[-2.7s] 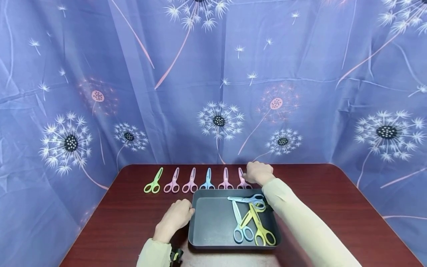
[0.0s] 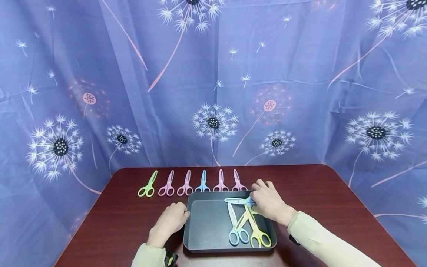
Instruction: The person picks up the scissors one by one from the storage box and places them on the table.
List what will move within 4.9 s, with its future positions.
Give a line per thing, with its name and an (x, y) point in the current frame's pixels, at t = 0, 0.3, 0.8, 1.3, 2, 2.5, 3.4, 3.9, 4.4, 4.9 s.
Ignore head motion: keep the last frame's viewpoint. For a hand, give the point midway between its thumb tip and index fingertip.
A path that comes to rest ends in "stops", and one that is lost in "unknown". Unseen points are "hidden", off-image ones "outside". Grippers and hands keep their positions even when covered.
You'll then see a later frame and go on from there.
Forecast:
blue scissors: (242, 201) (242, 201) (243, 197) (251, 181) (256, 173) (255, 176) (254, 180) stops
right hand: (258, 204) (256, 204) (256, 199) (262, 186) (265, 179) (262, 181) (260, 187) (259, 188) (259, 188) (260, 184)

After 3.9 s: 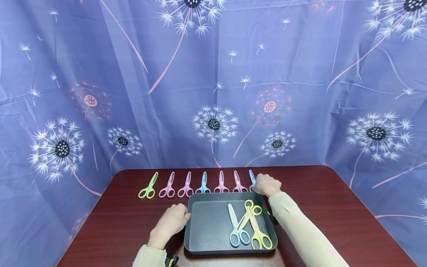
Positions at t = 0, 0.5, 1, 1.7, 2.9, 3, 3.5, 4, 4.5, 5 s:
yellow scissors: (258, 231) (258, 231) (258, 231) (258, 231) (255, 226) (254, 226) (252, 226) (250, 224) (249, 223) (250, 217)
right hand: (259, 189) (260, 189) (260, 185) (258, 188) (259, 240) (260, 241) (262, 242) (261, 237) (262, 235) (263, 227)

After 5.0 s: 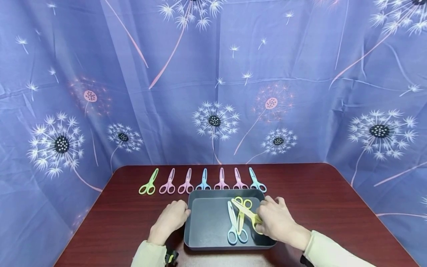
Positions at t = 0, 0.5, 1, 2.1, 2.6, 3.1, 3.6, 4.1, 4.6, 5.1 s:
yellow scissors: (250, 214) (259, 193) (266, 178) stops
right hand: (263, 225) (270, 204) (274, 188) (277, 186) (276, 187) (276, 187) (277, 188) (277, 185) (277, 186) (262, 183)

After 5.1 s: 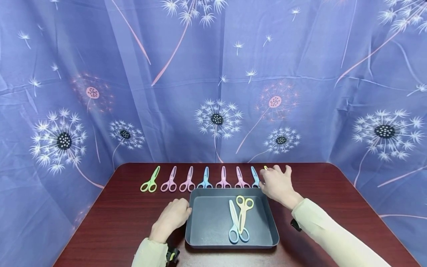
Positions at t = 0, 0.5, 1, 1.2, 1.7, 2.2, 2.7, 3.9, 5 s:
yellow scissors: (244, 212) (244, 212) (244, 212) (244, 212) (244, 213) (245, 214) (245, 212) (270, 185) (299, 173)
right hand: (264, 182) (247, 192) (246, 200) (246, 201) (249, 203) (252, 205) (255, 206) (282, 182) (310, 178)

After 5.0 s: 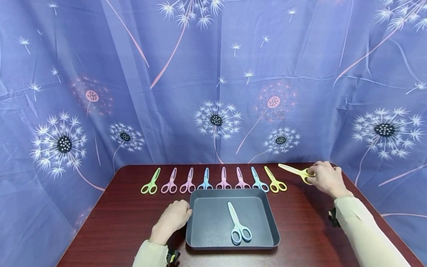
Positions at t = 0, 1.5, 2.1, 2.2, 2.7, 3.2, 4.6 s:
yellow scissors: (299, 173) (294, 177) (293, 179) stops
right hand: (310, 178) (304, 185) (301, 187) (300, 187) (300, 188) (298, 184) (261, 204)

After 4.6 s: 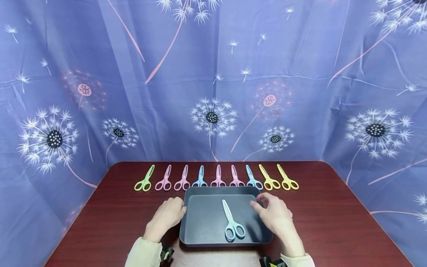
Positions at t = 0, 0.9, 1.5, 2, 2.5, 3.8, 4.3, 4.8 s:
blue scissors: (232, 222) (230, 221) (230, 221) (229, 220) (243, 204) (287, 173) (300, 173) (303, 176)
right hand: (256, 202) (237, 230) (237, 232) (236, 229) (251, 216) (292, 183) (306, 180) (310, 183)

